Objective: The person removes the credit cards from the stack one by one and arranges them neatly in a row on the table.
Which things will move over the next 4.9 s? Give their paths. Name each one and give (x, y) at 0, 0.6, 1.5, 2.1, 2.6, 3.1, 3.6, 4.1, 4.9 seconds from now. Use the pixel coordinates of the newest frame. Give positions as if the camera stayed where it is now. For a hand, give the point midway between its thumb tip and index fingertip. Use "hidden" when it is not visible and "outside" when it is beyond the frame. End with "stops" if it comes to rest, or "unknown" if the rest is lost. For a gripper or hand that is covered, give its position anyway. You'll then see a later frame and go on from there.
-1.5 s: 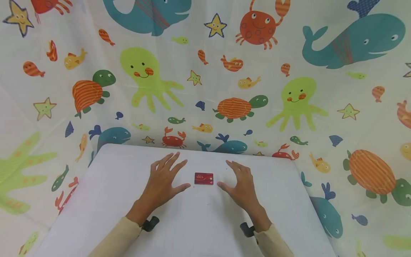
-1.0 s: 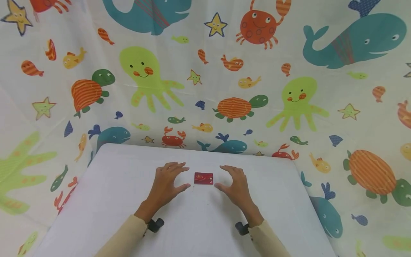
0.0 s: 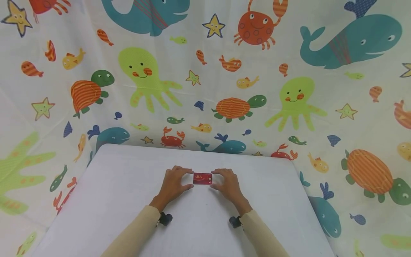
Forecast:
red VIP card: (202, 178) (202, 179) (202, 177) (199, 176) (194, 182) (188, 184) (182, 186) (175, 190) (161, 194)
left hand: (190, 179) (191, 178) (192, 177) (189, 177) (182, 181) (176, 183) (169, 186) (163, 190) (147, 196)
right hand: (207, 179) (204, 179) (204, 178) (202, 178) (198, 182) (192, 183) (186, 186) (179, 189) (165, 194)

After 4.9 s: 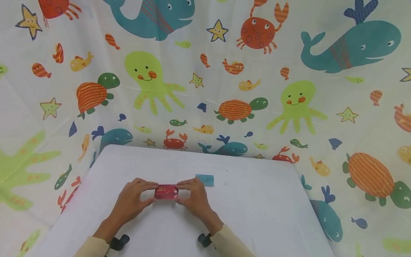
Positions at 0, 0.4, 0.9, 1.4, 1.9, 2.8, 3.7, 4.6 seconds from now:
red VIP card: (166, 192) (159, 195) (151, 197) (144, 199) (140, 201) (135, 205) stops
left hand: (152, 194) (145, 196) (137, 197) (130, 201) (126, 203) (122, 207) (122, 208) (134, 197)
right hand: (170, 192) (163, 195) (155, 196) (147, 198) (143, 201) (138, 205) (139, 207) (150, 197)

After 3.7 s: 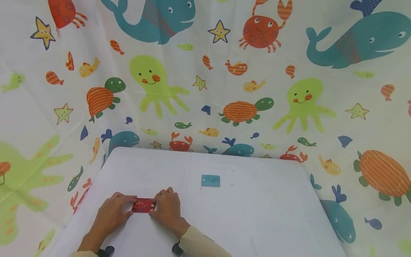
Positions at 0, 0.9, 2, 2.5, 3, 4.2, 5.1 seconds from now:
left hand: (131, 208) (142, 197) (170, 188) (178, 185) (187, 183) (199, 183) (201, 183)
right hand: (146, 207) (157, 198) (192, 188) (204, 184) (210, 183) (214, 183) (214, 184)

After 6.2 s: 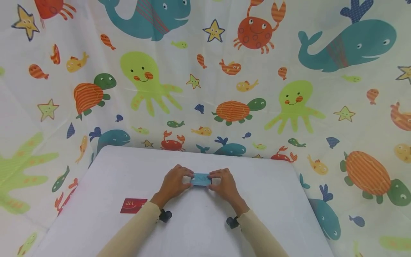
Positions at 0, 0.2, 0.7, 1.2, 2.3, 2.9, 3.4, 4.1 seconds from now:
light blue card: (201, 179) (200, 180) (195, 183) (189, 187) (176, 201) (169, 207) (164, 208) (162, 209)
left hand: (190, 181) (188, 182) (184, 184) (178, 188) (164, 203) (156, 209) (151, 210) (149, 210)
right hand: (203, 181) (202, 181) (198, 184) (192, 188) (179, 202) (172, 208) (167, 210) (164, 210)

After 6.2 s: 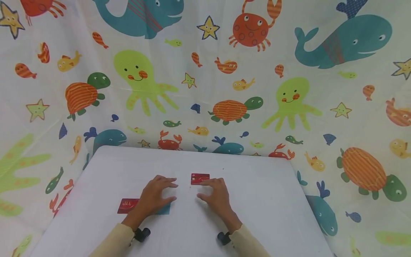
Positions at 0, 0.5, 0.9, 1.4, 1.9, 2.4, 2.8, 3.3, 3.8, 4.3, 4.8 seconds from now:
red VIP card: (200, 179) (200, 179) (200, 179) (200, 179) (201, 179) (200, 179) (200, 179) (199, 180) (198, 181) (196, 185) (193, 190)
left hand: (173, 192) (179, 187) (183, 185) (186, 183) (189, 181) (190, 180) (189, 180) (189, 181) (187, 183) (184, 187) (182, 192)
right hand: (195, 188) (200, 186) (203, 183) (204, 181) (203, 180) (202, 180) (202, 180) (202, 181) (201, 182) (199, 186) (196, 191)

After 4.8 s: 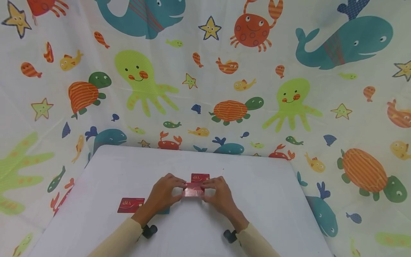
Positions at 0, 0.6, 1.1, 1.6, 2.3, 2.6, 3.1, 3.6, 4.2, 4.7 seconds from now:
red VIP card: (193, 190) (189, 198) (187, 203) stops
left hand: (182, 192) (177, 200) (175, 205) (174, 207) (174, 207) (174, 206) (177, 202) (181, 195) (185, 189) (187, 186)
right hand: (196, 191) (193, 199) (190, 204) (188, 206) (188, 206) (188, 206) (193, 200) (198, 193) (203, 187) (204, 185)

